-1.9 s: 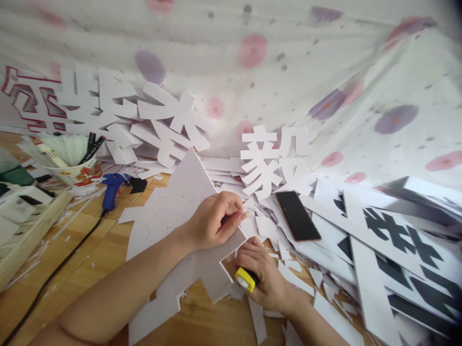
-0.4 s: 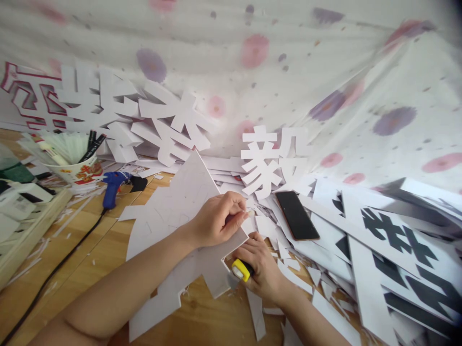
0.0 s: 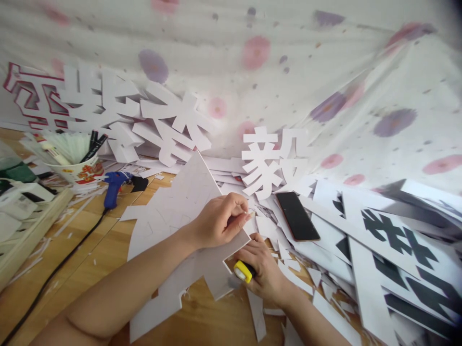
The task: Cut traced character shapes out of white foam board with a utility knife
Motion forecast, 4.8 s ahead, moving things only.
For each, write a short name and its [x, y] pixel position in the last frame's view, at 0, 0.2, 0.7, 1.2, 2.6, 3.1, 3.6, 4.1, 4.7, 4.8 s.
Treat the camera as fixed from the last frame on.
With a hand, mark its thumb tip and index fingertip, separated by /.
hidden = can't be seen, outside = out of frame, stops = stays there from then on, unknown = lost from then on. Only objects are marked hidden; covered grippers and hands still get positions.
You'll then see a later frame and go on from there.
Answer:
white foam board with traced character: [179, 236] [179, 238] [179, 238] [177, 245] [176, 279] [176, 281] [177, 282] stops
yellow and black utility knife: [245, 271] [239, 264] [240, 262] [267, 253] [256, 257] [249, 253] [247, 252] [247, 246] [248, 255] [249, 257]
left hand: [248, 217]/[247, 213] [248, 218]/[247, 214] [249, 218]/[248, 213] [242, 187]/[243, 184] [227, 244]/[228, 234] [223, 248]/[228, 240] stops
right hand: [237, 270]/[237, 270] [236, 264]/[233, 265] [236, 261]/[232, 260] [253, 239]/[251, 245] [245, 241]/[245, 238] [240, 242]/[238, 227] [240, 243]/[238, 228] [240, 239]/[237, 226] [240, 243]/[239, 227] [240, 245]/[240, 228]

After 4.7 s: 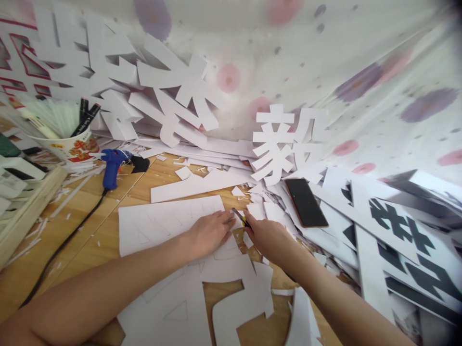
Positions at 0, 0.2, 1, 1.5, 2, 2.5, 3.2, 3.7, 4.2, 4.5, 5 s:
yellow and black utility knife: [257, 239] [257, 241] [259, 243] [259, 246] [264, 259] [263, 260] [258, 243] [257, 235] [256, 238] [262, 251] [277, 268]
right hand: [249, 227]/[247, 211] [249, 229]/[248, 213] [251, 235]/[250, 218] [253, 240]/[251, 221] [255, 245]/[253, 226] [254, 251]/[254, 231] [247, 230]/[247, 213] [248, 227]/[246, 211] [250, 233]/[248, 215] [255, 243]/[254, 224] [263, 247]/[258, 231]

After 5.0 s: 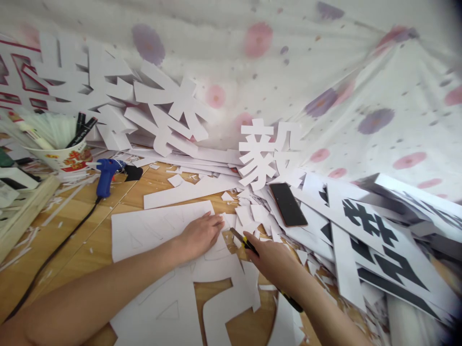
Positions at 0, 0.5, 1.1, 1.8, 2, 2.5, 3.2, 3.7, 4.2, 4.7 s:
white foam board with traced character: [175, 269] [175, 268] [176, 268] [176, 270] [176, 270] [176, 270] [177, 268] [185, 248] [178, 243] [176, 233]
yellow and black utility knife: [261, 263] [247, 240] [244, 240] [244, 238] [245, 241] [251, 257] [261, 242] [271, 253] [271, 253] [274, 240]
left hand: [218, 231]/[225, 225] [218, 232]/[225, 225] [218, 232]/[225, 224] [218, 231]/[225, 224] [218, 232]/[225, 225] [217, 231]/[225, 225] [224, 228]/[226, 201] [228, 223]/[229, 187] [223, 221]/[228, 186] [227, 233]/[242, 195]
right hand: [249, 246]/[245, 231] [237, 229]/[235, 215] [237, 231]/[234, 216] [235, 229]/[235, 214] [237, 232]/[236, 216] [242, 245]/[241, 227] [253, 233]/[253, 218] [233, 209]/[233, 223] [248, 214]/[253, 204] [254, 229]/[255, 222]

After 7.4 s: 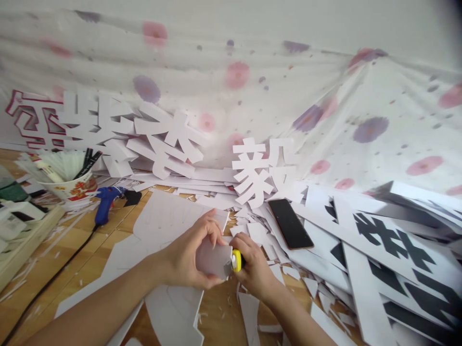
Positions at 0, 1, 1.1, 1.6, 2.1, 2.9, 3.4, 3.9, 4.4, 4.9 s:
white foam board with traced character: [157, 269] [156, 269] [156, 269] [156, 268] [155, 269] [182, 271] [194, 278] [211, 219] [214, 211] [194, 270]
yellow and black utility knife: [238, 260] [238, 262] [238, 262] [239, 256] [248, 246] [267, 236] [262, 237] [283, 243] [279, 243] [259, 249]
left hand: [217, 278]/[215, 249] [217, 277]/[215, 251] [217, 277]/[216, 251] [217, 276]/[214, 253] [218, 278]/[218, 255] [227, 216]/[227, 205] [228, 214]/[227, 206] [229, 210]/[230, 207] [225, 227]/[223, 219] [216, 209]/[205, 191]
right hand: [232, 258]/[232, 259] [232, 259]/[233, 260] [232, 261]/[232, 261] [233, 255]/[235, 258] [240, 245]/[243, 247] [250, 233]/[255, 240] [247, 241]/[241, 240] [257, 235]/[257, 229] [258, 234]/[263, 230] [244, 253]/[246, 248]

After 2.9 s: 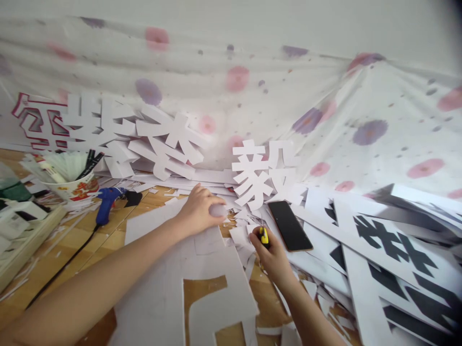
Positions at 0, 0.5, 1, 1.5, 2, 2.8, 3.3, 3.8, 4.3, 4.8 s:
white foam board with traced character: [180, 271] [192, 278] [210, 220] [213, 212] [192, 270] [185, 276] stops
yellow and black utility knife: [263, 237] [258, 238] [277, 244] [275, 244] [261, 252] [238, 254] [235, 256] stops
left hand: [226, 218]/[226, 206] [227, 215]/[226, 207] [227, 211]/[228, 208] [224, 228]/[222, 220] [215, 210]/[205, 193] [213, 221]/[198, 205] [216, 228]/[199, 203] [216, 228]/[200, 207] stops
right hand: [249, 234]/[253, 241] [245, 242]/[240, 241] [255, 236]/[256, 230] [256, 235]/[262, 232] [242, 254]/[244, 249] [232, 250]/[228, 241] [234, 252]/[222, 237] [236, 257]/[220, 237] stops

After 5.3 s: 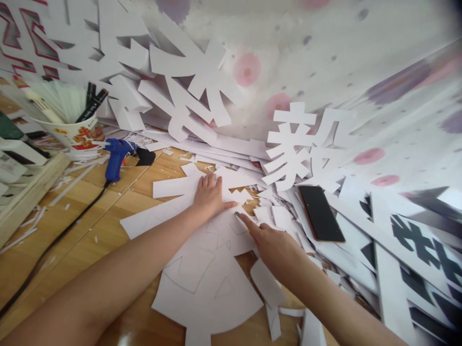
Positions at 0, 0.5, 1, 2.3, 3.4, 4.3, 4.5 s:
yellow and black utility knife: [258, 237] [259, 235] [261, 237] [266, 243] [266, 249] [263, 243] [265, 242]
right hand: [267, 242]/[243, 214] [270, 241]/[242, 216] [269, 240]/[243, 216] [277, 249]/[247, 223] [258, 236]/[244, 215] stops

